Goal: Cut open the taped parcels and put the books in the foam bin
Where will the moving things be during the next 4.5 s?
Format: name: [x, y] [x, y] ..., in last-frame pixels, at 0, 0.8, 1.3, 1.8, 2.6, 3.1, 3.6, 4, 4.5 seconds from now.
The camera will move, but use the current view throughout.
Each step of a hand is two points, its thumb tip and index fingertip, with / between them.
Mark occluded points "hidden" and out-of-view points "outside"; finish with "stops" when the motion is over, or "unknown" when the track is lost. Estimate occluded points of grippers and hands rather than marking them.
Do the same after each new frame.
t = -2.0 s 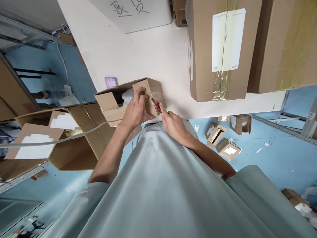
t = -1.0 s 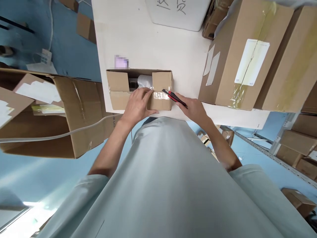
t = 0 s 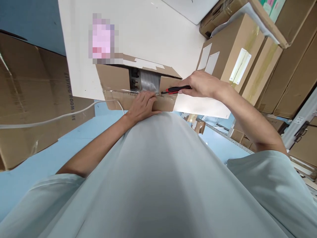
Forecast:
small cardboard parcel box: [138, 85] [139, 85] [139, 85] [145, 82] [155, 74] [165, 71] [168, 74] [164, 73] [159, 69]
red and black utility knife: [176, 89] [179, 95] [184, 97] [185, 103] [190, 103] [183, 109] [196, 94] [186, 84] [158, 76]
left hand: [163, 112]/[157, 100] [160, 114]/[155, 106] [160, 113]/[160, 103] [157, 110]/[160, 105] [169, 106]/[173, 94] [174, 100]/[174, 88] [181, 98]/[182, 74] [146, 79]/[138, 63] [140, 80]/[138, 67]
right hand: [177, 92]/[174, 86] [175, 93]/[174, 90] [184, 96]/[183, 93] [185, 106]/[180, 103] [193, 106]/[185, 99] [185, 112]/[181, 104] [198, 100]/[192, 94] [185, 89]/[183, 82] [157, 80]/[160, 77]

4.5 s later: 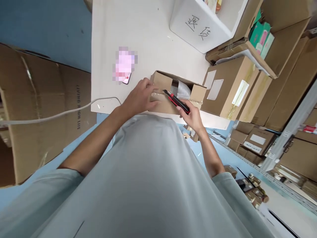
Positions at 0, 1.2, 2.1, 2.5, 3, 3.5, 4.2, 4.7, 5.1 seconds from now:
small cardboard parcel box: [176, 94] [167, 94] [168, 94] [169, 94] [169, 96] stops
red and black utility knife: [176, 101] [170, 83] [193, 95] [178, 100] [183, 111] [171, 93] [151, 85] [155, 87] [159, 88]
left hand: [159, 103]/[158, 91] [156, 102]/[157, 90] [155, 106]/[157, 94] [154, 112]/[158, 96] [159, 112]/[165, 98] [179, 112]/[184, 98] [184, 118]/[189, 100] [185, 119]/[190, 103] [177, 114]/[183, 100]
right hand: [177, 106]/[176, 100] [170, 86]/[171, 86] [190, 97]/[193, 96] [175, 105]/[182, 106] [181, 111]/[183, 111] [167, 100]/[174, 92] [153, 73]/[153, 78] unknown

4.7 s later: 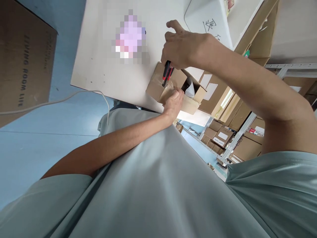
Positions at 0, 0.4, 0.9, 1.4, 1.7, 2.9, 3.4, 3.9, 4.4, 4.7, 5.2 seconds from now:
small cardboard parcel box: [176, 88] [177, 90] [180, 93] [183, 94] [186, 95] [178, 97] [172, 95] [171, 94] [172, 95] [181, 85] [202, 92]
red and black utility knife: [171, 77] [173, 79] [176, 82] [193, 75] [188, 71] [195, 88] [190, 96] [192, 92] [183, 76] [207, 53] [224, 94]
left hand: [191, 113]/[195, 99] [184, 107]/[190, 95] [176, 106]/[185, 96] [173, 101]/[178, 97] [168, 102]/[175, 99] [160, 106]/[168, 100] [157, 94]/[139, 82] [162, 93]/[149, 80] [167, 103]/[150, 86] [176, 91]/[162, 62] [189, 103]/[196, 77]

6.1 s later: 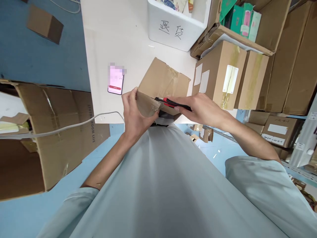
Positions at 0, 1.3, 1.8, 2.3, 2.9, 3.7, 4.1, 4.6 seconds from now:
small cardboard parcel box: [162, 91] [161, 90] [155, 82] [152, 81] [165, 91] [166, 92] [164, 91] [164, 87]
red and black utility knife: [173, 104] [163, 112] [189, 100] [185, 102] hidden hidden hidden hidden
translucent white wrapping sheet: [166, 113] [166, 113] [166, 113] [166, 113] [166, 113] [166, 113] [190, 90] [178, 87]
left hand: [161, 112]/[139, 86] [155, 109]/[138, 79] [148, 66]/[131, 42] [127, 65]/[117, 67] [150, 112]/[138, 97] [150, 91]/[155, 78] [152, 94]/[147, 83] [168, 114]/[167, 106]
right hand: [176, 106]/[166, 101] [179, 120]/[166, 111] [186, 104]/[191, 97] [186, 98]/[185, 94] [183, 87]/[193, 77] [191, 96]/[193, 73] [203, 97]/[200, 87] [174, 108]/[167, 106]

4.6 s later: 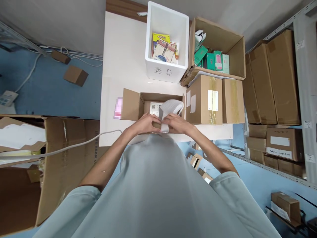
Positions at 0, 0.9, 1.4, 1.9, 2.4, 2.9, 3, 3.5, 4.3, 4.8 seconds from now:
translucent white wrapping sheet: [170, 110] [166, 110] [163, 110] [169, 106] [176, 106] [175, 104] [172, 104] [166, 103] [165, 104] [167, 107]
left hand: [163, 133]/[162, 126] [168, 126]/[163, 130] [155, 113]/[152, 115] [170, 128]/[169, 124] [161, 108]/[157, 109] [154, 104]/[159, 103] [157, 105]/[161, 104] [169, 108]/[167, 109] [163, 105]/[163, 109] [156, 109]/[157, 107]
right hand: [168, 128]/[162, 126] [172, 120]/[171, 110] [171, 128]/[168, 118] [178, 124]/[174, 110] [174, 131]/[178, 118] [182, 111]/[180, 110] [175, 109]/[172, 110] [162, 116]/[160, 115] [177, 116]/[180, 106] [187, 113]/[184, 106]

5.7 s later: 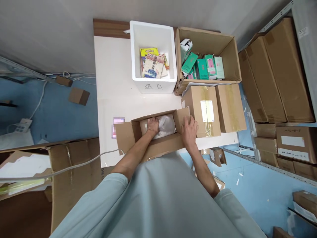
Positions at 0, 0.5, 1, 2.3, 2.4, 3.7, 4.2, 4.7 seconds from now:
small cardboard parcel box: [156, 132] [157, 135] [158, 139] [158, 139] [158, 139] [156, 122] [155, 107] [155, 107]
translucent white wrapping sheet: [166, 125] [158, 120] [98, 126] [107, 149] [108, 144] [95, 142] stops
pale paperback book: [157, 126] [152, 136] [130, 151] [119, 157] [120, 153] [110, 144] [119, 142] [119, 144]
left hand: [162, 130]/[159, 120] [150, 129]/[150, 122] [122, 139]/[122, 122] unknown
right hand: [185, 126]/[184, 117] [181, 125]/[182, 118] [139, 140]/[151, 115] [123, 150]/[125, 149] [125, 147]/[127, 145] [179, 119]/[181, 113] [142, 154]/[147, 153] [119, 178]/[113, 163]

